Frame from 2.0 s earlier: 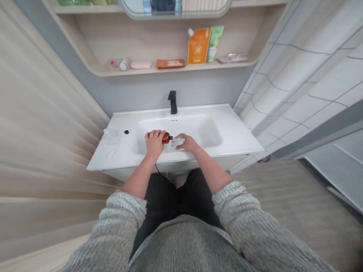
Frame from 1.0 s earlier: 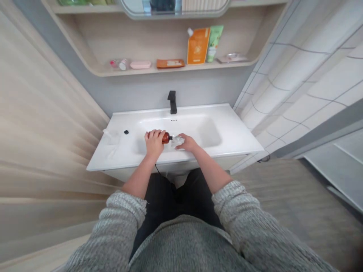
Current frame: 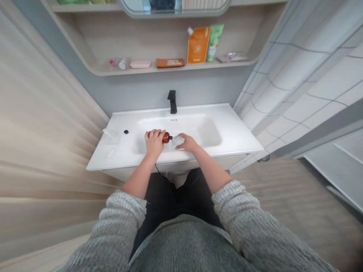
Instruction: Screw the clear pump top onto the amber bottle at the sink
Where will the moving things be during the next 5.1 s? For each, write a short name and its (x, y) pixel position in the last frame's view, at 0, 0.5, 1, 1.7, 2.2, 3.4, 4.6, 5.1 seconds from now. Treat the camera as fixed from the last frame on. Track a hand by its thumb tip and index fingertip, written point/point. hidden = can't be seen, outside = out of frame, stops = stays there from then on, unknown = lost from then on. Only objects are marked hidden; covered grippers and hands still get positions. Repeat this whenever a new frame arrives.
amber bottle: (163, 137) (163, 137) (163, 137) (163, 137) (163, 137) (162, 136) (117, 143) (117, 139)
left hand: (162, 140)/(166, 131) (162, 140)/(166, 131) (162, 140)/(166, 131) (162, 140)/(166, 132) (162, 140)/(166, 132) (166, 140)/(160, 130) (126, 145)/(112, 142) (126, 142)/(113, 140)

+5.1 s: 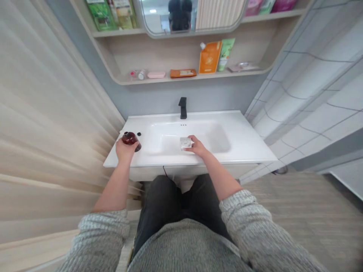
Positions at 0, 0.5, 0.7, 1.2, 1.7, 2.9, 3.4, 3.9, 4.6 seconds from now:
white pump top: hidden (122, 154) (121, 154) (142, 146) (167, 137) (188, 139) stops
left hand: (138, 143)/(127, 141) (128, 152)/(117, 148) (127, 155)/(119, 152) unknown

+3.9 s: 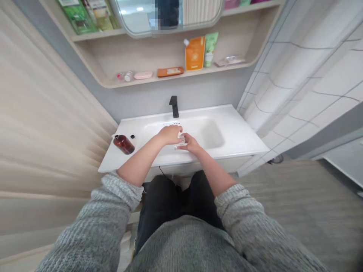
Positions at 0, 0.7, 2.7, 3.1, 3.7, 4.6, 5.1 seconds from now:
clear square bottle: (181, 143) (181, 143) (236, 122) (232, 125) stops
white pump top: (180, 135) (180, 138) (241, 118) stops
clear square bottle: hidden hidden hidden hidden hidden (114, 142) (135, 143)
white pump top: hidden hidden hidden hidden hidden (111, 147) (131, 145)
left hand: (183, 139)/(181, 133) (179, 141)/(177, 139) (168, 152)/(169, 147) (168, 151)/(168, 146) (129, 149)/(113, 148) (118, 147)/(111, 144) unknown
right hand: (177, 149)/(180, 138) (177, 149)/(180, 138) (231, 125)/(243, 120) (219, 130)/(229, 124) (182, 150)/(184, 150) stops

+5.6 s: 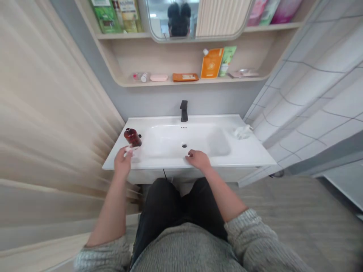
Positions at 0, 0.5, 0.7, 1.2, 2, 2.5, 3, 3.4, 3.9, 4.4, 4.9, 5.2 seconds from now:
clear square bottle: (164, 146) (186, 149) stops
white pump top: (158, 145) (178, 145) (182, 145) (180, 146) (180, 146) (181, 145) (181, 145) (180, 147) (180, 145) (180, 146) (177, 141) (174, 140)
right hand: (187, 157)/(188, 155) (183, 155)/(184, 142) stops

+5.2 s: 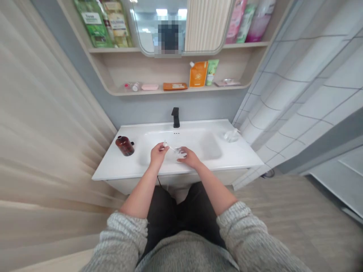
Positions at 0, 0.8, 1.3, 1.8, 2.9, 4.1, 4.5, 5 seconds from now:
amber bottle: (125, 146) (125, 146) (125, 146) (125, 146) hidden (166, 148) stops
white pump top: (166, 146) (135, 160) (112, 160) (113, 160) hidden (112, 163) stops
left hand: (169, 147)/(167, 145) (142, 161)/(137, 159) (115, 162)/(109, 165) (115, 161)/(112, 165) unknown

